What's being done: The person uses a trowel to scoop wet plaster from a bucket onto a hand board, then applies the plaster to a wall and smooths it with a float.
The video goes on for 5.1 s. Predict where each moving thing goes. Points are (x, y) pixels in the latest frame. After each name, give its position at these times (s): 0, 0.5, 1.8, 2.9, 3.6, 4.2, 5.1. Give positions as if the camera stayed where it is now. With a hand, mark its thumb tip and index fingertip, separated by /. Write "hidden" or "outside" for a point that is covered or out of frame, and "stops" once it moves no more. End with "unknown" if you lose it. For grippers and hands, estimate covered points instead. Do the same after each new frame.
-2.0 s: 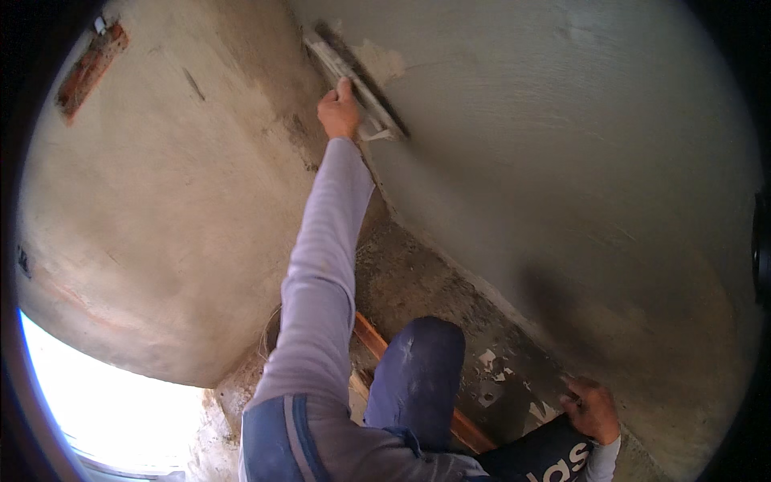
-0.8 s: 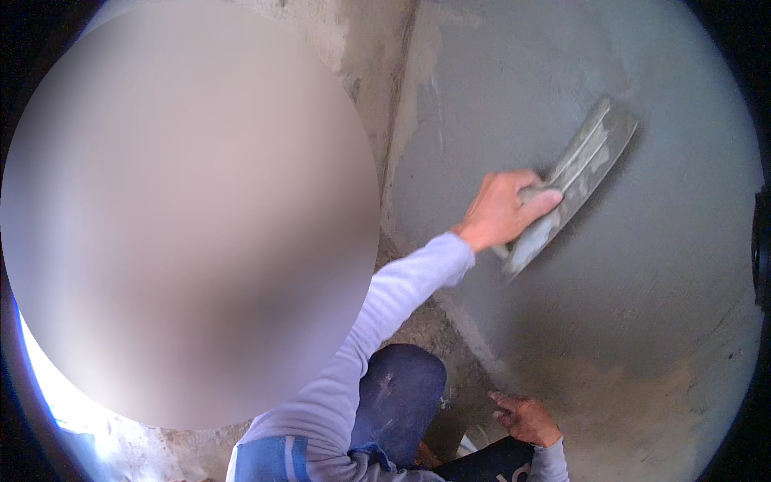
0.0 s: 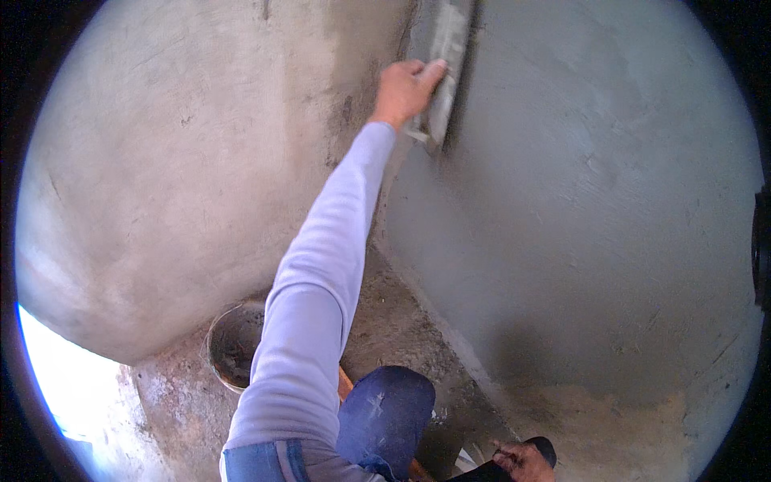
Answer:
rectangular plastering float: (442, 70) (454, 52) (423, 88) (410, 140) (417, 278) (479, 243) (449, 223)
left hand: (443, 67)/(427, 73) (448, 53)/(426, 52) (420, 91)/(402, 92) (405, 148)/(391, 147) (413, 270)/(420, 284) (465, 239)/(470, 248) (431, 227)/(426, 226)
right hand: (496, 460)/(493, 443) (500, 441)/(498, 420) (499, 455)/(496, 437) (501, 462)/(503, 445) (477, 459)/(472, 440) (473, 462)/(466, 441) (484, 455)/(480, 437)

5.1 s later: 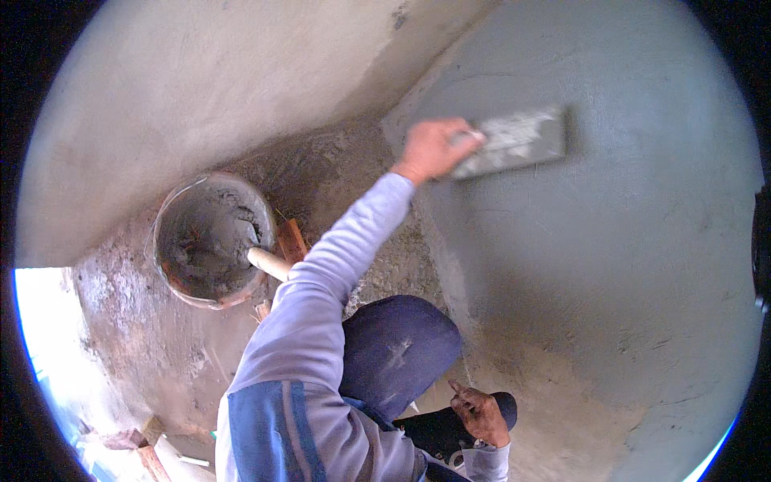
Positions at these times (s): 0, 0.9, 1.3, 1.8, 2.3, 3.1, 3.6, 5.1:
rectangular plastering float: (500, 143) (477, 117) (495, 84) (493, 68) (449, 82) (459, 199) (426, 156) (583, 308)
left hand: (480, 139)/(468, 135) (455, 113)/(450, 112) (474, 82)/(464, 85) (481, 77)/(474, 77) (433, 81)/(426, 85) (447, 197)/(453, 198) (419, 153)/(425, 156) (571, 301)/(562, 283)
right hand: (456, 405)/(455, 385) (459, 414)/(458, 397) (467, 407)/(467, 391) (461, 409)/(461, 396) (462, 412)/(465, 395) (465, 415)/(467, 415) (456, 422)/(455, 404) (443, 416)/(444, 396)

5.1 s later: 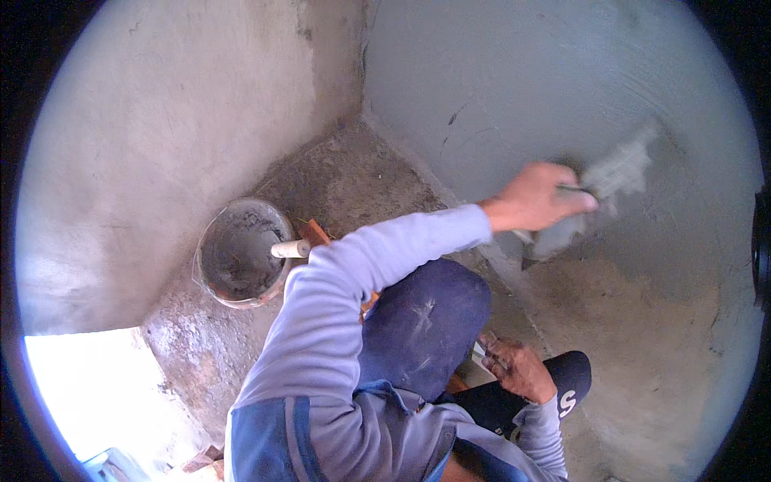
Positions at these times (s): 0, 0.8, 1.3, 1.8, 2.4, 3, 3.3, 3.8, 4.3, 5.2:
rectangular plastering float: (590, 193) (475, 114) (421, 108) (371, 35) (460, 92) (432, 177) (493, 170) (407, 147) (467, 131) (451, 131)
left hand: (570, 189)/(558, 177) (451, 99)/(469, 115) (402, 99)/(416, 117) (362, 34)/(364, 44) (442, 104)/(448, 99) (425, 177)/(429, 179) (480, 175)/(486, 174) (404, 148)/(406, 146) (456, 142)/(461, 137) (445, 132)/(453, 143)
right hand: (489, 363)/(484, 340) (493, 340)/(484, 329) (480, 360)/(477, 354) (494, 355)/(487, 340) (491, 354)/(483, 336) (495, 377)/(487, 360) (496, 374)/(488, 363) (500, 371)/(492, 351) (512, 356)/(508, 348) (497, 346)/(496, 339)

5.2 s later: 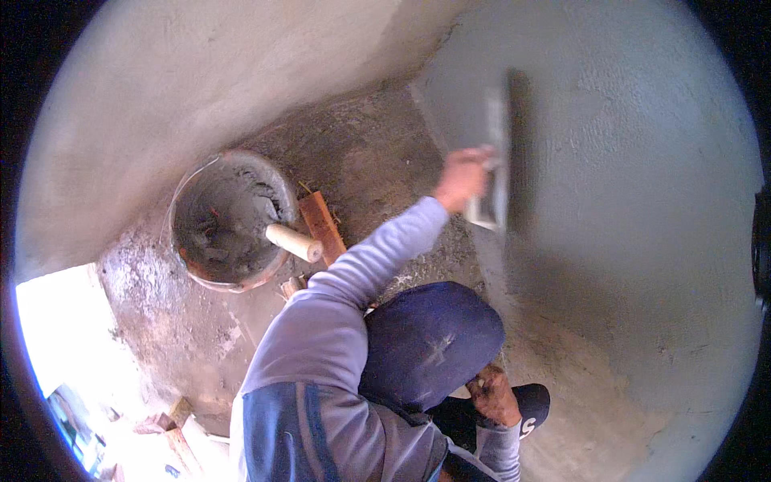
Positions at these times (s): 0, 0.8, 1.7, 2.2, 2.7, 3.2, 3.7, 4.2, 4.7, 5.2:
rectangular plastering float: (496, 157) (490, 201) (600, 224) (428, 249) (455, 254) (498, 269) (459, 243) (557, 237) (481, 295) (585, 318)
left hand: (491, 156)/(492, 168) (479, 193)/(483, 194) (560, 236)/(571, 217) (417, 246)/(423, 248) (429, 249)/(429, 245) (413, 407)/(458, 329) (418, 477)/(452, 454) (413, 470)/(437, 448) (432, 412)/(446, 387) (434, 400)/(443, 379)
right hand: (467, 379)/(468, 373) (473, 395)/(471, 380) (465, 354)/(469, 334) (415, 285)/(430, 263) (438, 278)/(456, 259) (472, 297)/(486, 291) (454, 269)/(461, 250) (517, 275)/(527, 261) (464, 321)/(485, 307) (547, 365)/(553, 358)

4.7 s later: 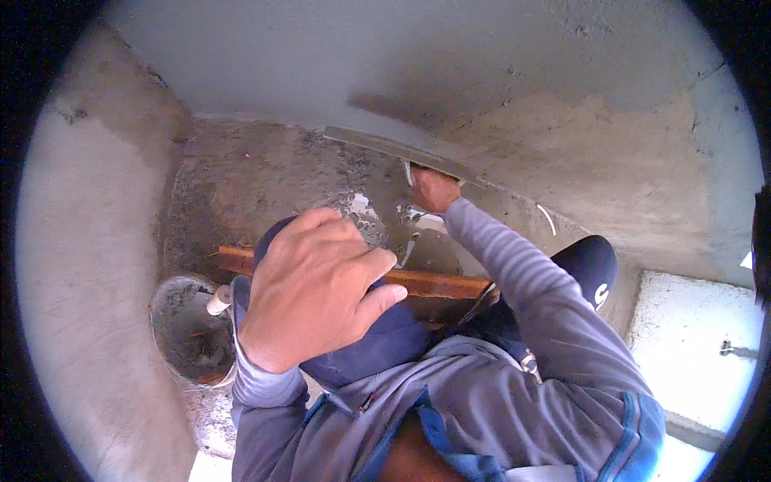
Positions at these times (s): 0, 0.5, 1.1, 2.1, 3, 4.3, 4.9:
rectangular plastering float: (400, 153) (487, 71) (429, 143) (656, 93) (697, 115) (567, 91) (568, 39)
left hand: (392, 296)/(381, 262) (378, 286)/(367, 259) (375, 290)/(359, 266) (408, 286)/(401, 247) (424, 261)/(401, 235) (422, 286)/(409, 254) (421, 313)/(408, 276)
right hand: (413, 185)/(414, 157) (506, 141)/(504, 130) (441, 180)/(443, 169) (616, 153)/(634, 134) (672, 137)/(681, 143) (604, 122)/(596, 120) (612, 96)/(621, 70)

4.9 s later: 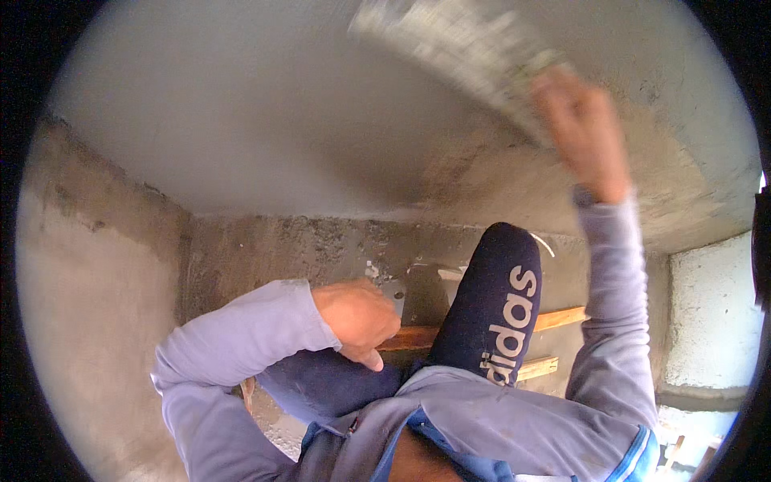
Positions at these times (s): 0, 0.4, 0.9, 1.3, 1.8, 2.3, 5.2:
rectangular plastering float: (470, 60) (418, 219) (458, 116) (419, 191) (395, 181) (387, 208) hidden
left hand: (375, 367)/(367, 336) (361, 377)/(353, 346) (360, 354)/(357, 326) (368, 374)/(365, 365) (379, 375)/(370, 350) (381, 399)/(367, 374) unknown
right hand: (538, 100)/(543, 64) (427, 231)/(433, 216) (480, 158)/(492, 131) (427, 235)/(433, 221) (412, 218)/(414, 208) (399, 240)/(401, 231) unknown

